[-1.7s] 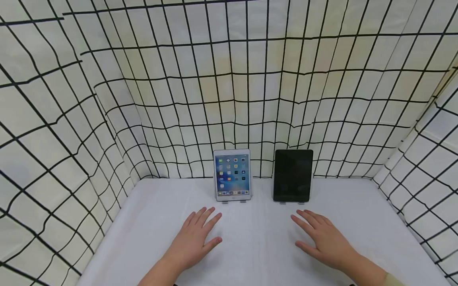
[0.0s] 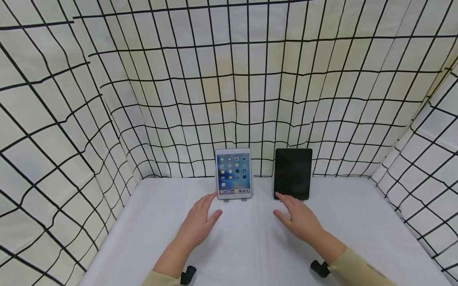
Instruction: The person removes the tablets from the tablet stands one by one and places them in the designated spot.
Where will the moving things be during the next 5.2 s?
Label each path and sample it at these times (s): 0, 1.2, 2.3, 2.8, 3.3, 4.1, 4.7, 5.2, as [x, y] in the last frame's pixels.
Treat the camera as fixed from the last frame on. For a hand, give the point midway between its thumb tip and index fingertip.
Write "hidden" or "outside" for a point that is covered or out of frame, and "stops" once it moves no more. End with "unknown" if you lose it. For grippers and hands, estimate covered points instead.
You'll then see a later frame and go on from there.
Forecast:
left hand: [211, 201] [208, 189] [211, 181] [209, 176] stops
right hand: [265, 202] [256, 191] [248, 181] [245, 177] [242, 172] [240, 171] [241, 173] [244, 173]

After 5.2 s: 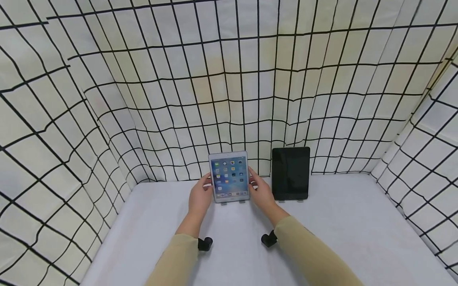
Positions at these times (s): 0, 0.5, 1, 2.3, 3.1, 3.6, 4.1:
white tablet: [230, 177] [229, 177] [229, 178] [236, 187] [237, 195] [235, 203] [232, 213]
left hand: [204, 179] [202, 174] [201, 175] [207, 182] [207, 190] [205, 196] [202, 205]
right hand: [240, 175] [240, 174] [240, 174] [246, 181] [247, 190] [245, 196] [242, 203]

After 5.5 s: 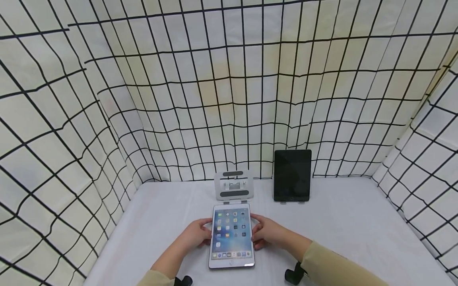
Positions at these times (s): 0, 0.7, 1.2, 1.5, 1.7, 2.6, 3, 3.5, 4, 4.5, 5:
left hand: [204, 226] [205, 228] [206, 230] [206, 231] [207, 230] [207, 229] [206, 224] [213, 219] [225, 216] [233, 213] [240, 208]
right hand: [241, 226] [242, 228] [243, 228] [243, 229] [244, 229] [243, 228] [247, 225] [255, 220] [270, 214] [284, 208] [296, 204]

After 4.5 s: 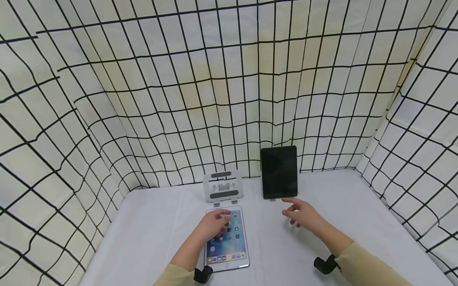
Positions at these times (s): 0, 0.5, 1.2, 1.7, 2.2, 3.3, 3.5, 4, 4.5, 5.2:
left hand: [223, 214] [229, 208] [234, 196] [239, 188] [244, 183] [253, 170] stops
right hand: [272, 205] [284, 200] [290, 191] [293, 182] [292, 176] [287, 167] [287, 167] [285, 167] [285, 167] [289, 168]

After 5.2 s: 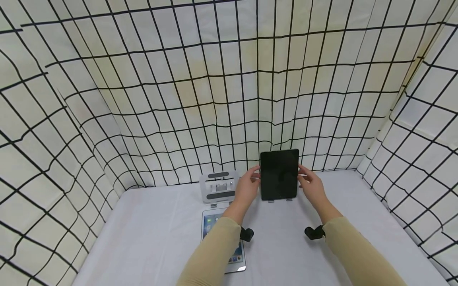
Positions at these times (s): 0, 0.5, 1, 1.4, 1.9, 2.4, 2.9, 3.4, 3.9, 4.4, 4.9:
black tablet: [279, 175] [279, 174] [279, 174] [279, 174] [279, 175] [278, 175] [279, 180] [280, 185] [280, 191] [281, 197] [283, 204]
left hand: [251, 172] [250, 168] [251, 167] [251, 168] [251, 169] [250, 170] [250, 174] [251, 178] [249, 183] [250, 188] [253, 195]
right hand: [289, 169] [289, 169] [288, 168] [288, 168] [289, 168] [289, 169] [289, 172] [290, 177] [290, 182] [290, 187] [293, 194]

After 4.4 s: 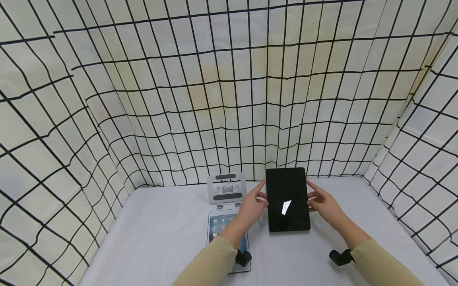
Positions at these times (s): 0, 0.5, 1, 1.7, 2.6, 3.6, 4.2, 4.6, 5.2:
black tablet: [288, 199] [289, 207] [291, 216] [295, 228] [298, 236] stops
left hand: [257, 190] [259, 196] [260, 205] [262, 217] [264, 224] [266, 226] stops
right hand: [297, 190] [299, 197] [300, 205] [302, 215] [304, 223] [305, 224] [305, 224] [304, 227] [305, 228]

